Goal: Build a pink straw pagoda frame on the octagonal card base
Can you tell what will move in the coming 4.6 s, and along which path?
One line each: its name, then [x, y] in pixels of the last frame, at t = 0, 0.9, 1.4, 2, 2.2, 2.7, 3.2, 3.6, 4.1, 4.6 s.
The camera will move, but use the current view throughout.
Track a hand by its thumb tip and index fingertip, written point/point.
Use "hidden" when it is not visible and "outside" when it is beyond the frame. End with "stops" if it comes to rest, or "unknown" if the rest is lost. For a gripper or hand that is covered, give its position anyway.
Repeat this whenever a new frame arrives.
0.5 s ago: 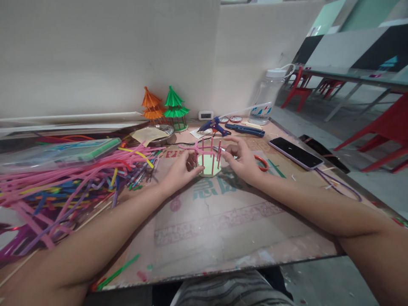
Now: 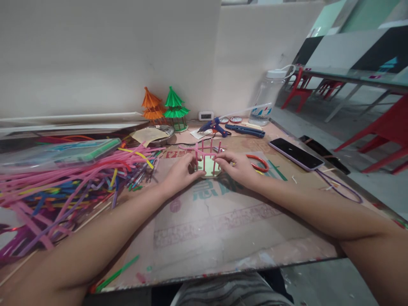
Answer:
left hand: [204, 172]/[200, 164] [190, 157]/[194, 156] [191, 159]/[194, 158] [181, 152]/[185, 147] [184, 150]/[187, 146] [183, 146]/[183, 148] [182, 157]/[186, 148] [196, 165]/[196, 155] [191, 151]/[191, 147] [200, 164]/[197, 165]
right hand: [216, 160]/[214, 161] [215, 168]/[210, 167] [214, 173]/[207, 170] [224, 147]/[224, 147] [224, 150]/[223, 148] [223, 156]/[220, 152] [222, 158]/[219, 153] [220, 162]/[209, 159] [220, 157]/[217, 157] [214, 160]/[211, 164]

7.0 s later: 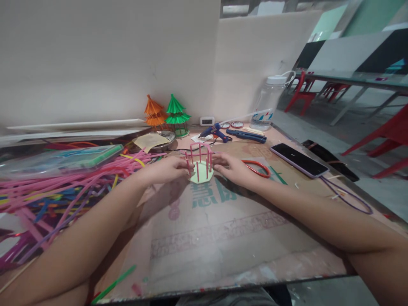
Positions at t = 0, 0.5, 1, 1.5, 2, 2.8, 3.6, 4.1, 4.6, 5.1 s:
long pink straw: hidden hidden hidden hidden hidden hidden hidden hidden [206, 125] [260, 101]
left hand: [192, 175]/[196, 177] [183, 160]/[186, 157] [192, 168]/[192, 170] [195, 165]/[193, 170] [187, 153]/[185, 154] [195, 157]/[198, 156] [195, 159]/[199, 158] [186, 153]/[188, 154] [179, 133]/[180, 135] [201, 137]/[203, 142]
right hand: [214, 167]/[207, 159] [211, 187]/[214, 192] [219, 167]/[214, 166] [215, 168]/[212, 168] [214, 169]/[211, 169] [215, 169]/[207, 154] [217, 169]/[208, 156] [220, 162]/[214, 150] [236, 137]/[232, 139] [212, 135]/[199, 139]

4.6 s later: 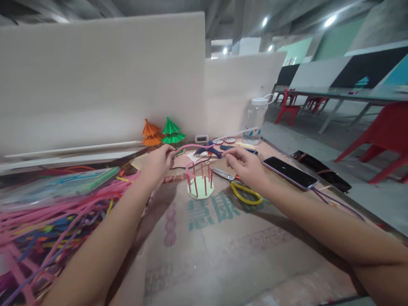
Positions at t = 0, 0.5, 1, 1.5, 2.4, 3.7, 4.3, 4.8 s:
long pink straw: [199, 145] [241, 129] [199, 158] [200, 160] [196, 171] stops
left hand: [174, 154]/[175, 155] [193, 161]/[195, 164] [194, 163]/[195, 160] [193, 163]/[191, 163] [191, 172]/[192, 174] [190, 175]/[193, 176] stops
right hand: [227, 156]/[223, 158] [202, 161]/[190, 164] [203, 159]/[202, 160] [208, 159]/[205, 161] [206, 174]/[201, 176] [207, 172]/[202, 173] [204, 175]/[201, 177] [204, 176]/[201, 177]

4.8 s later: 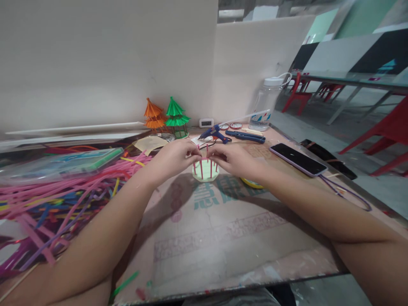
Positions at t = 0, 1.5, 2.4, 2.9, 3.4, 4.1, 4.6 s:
long pink straw: [205, 154] [205, 153] [221, 137] [220, 140] [209, 120] [191, 112] [196, 115]
scissors with red and yellow handles: [247, 181] [247, 181] [247, 181] [247, 181] [239, 168] [245, 161] [240, 166]
left hand: [200, 157]/[200, 160] [201, 156]/[200, 160] [220, 150]/[226, 144] [220, 147]/[219, 149] [198, 128]/[196, 132] [192, 124]/[190, 128] [194, 131]/[195, 131]
right hand: [211, 158]/[208, 160] [214, 158]/[214, 161] [227, 140]/[223, 145] [226, 139]/[221, 141] [246, 174]/[238, 165] [238, 168]/[231, 161] [230, 174]/[224, 164]

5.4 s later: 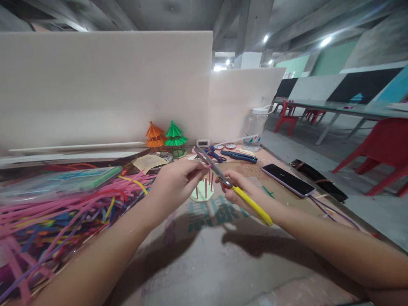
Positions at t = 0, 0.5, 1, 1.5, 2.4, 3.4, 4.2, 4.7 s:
long pink straw: [194, 156] [190, 171] [182, 180] [188, 189] [187, 187] [179, 181] [177, 179] [179, 182]
scissors with red and yellow handles: [232, 186] [234, 167] [231, 184] stops
blue hot glue gun: [212, 153] [212, 153] [212, 153] [212, 153] [212, 153] [212, 153] [210, 148] [225, 152]
left hand: [205, 170]/[205, 176] [193, 162]/[194, 165] [195, 161]/[195, 150] [204, 171]/[205, 160] [199, 166]/[196, 170] [186, 158]/[185, 163] [182, 158]/[180, 166] [185, 162]/[184, 166]
right hand: [222, 193]/[218, 186] [225, 171]/[227, 167] [232, 188]/[234, 184] [207, 166]/[201, 163] [209, 165]/[208, 166] [221, 153]/[222, 158] [213, 157]/[214, 154] [222, 164]/[220, 166]

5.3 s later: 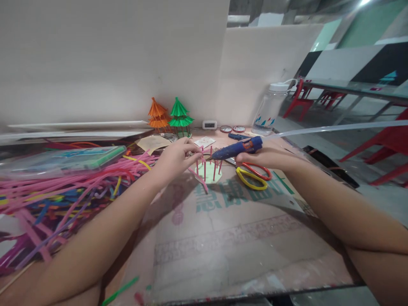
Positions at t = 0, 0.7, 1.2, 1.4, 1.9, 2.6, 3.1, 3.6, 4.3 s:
long pink straw: [194, 174] [194, 174] [194, 174] [194, 174] [194, 174] [195, 173] [194, 173] [194, 173] [188, 165]
blue hot glue gun: [236, 150] [233, 150] [234, 150] [233, 150] [237, 147] [246, 146] [245, 146] [245, 145] [245, 131]
left hand: [202, 154]/[202, 157] [202, 154]/[201, 156] [202, 154]/[201, 157] [202, 155]/[201, 157] [202, 154]/[201, 158] [202, 155]/[201, 159] [202, 154]/[201, 159] [203, 155]/[201, 159] [196, 146]/[195, 151]
right hand: [232, 158]/[236, 160] [229, 158]/[229, 157] [230, 158]/[231, 156] [230, 158]/[231, 157] [233, 154]/[235, 162] [240, 152]/[248, 158] [241, 152]/[247, 156] [240, 152]/[245, 154] [241, 140]/[239, 146]

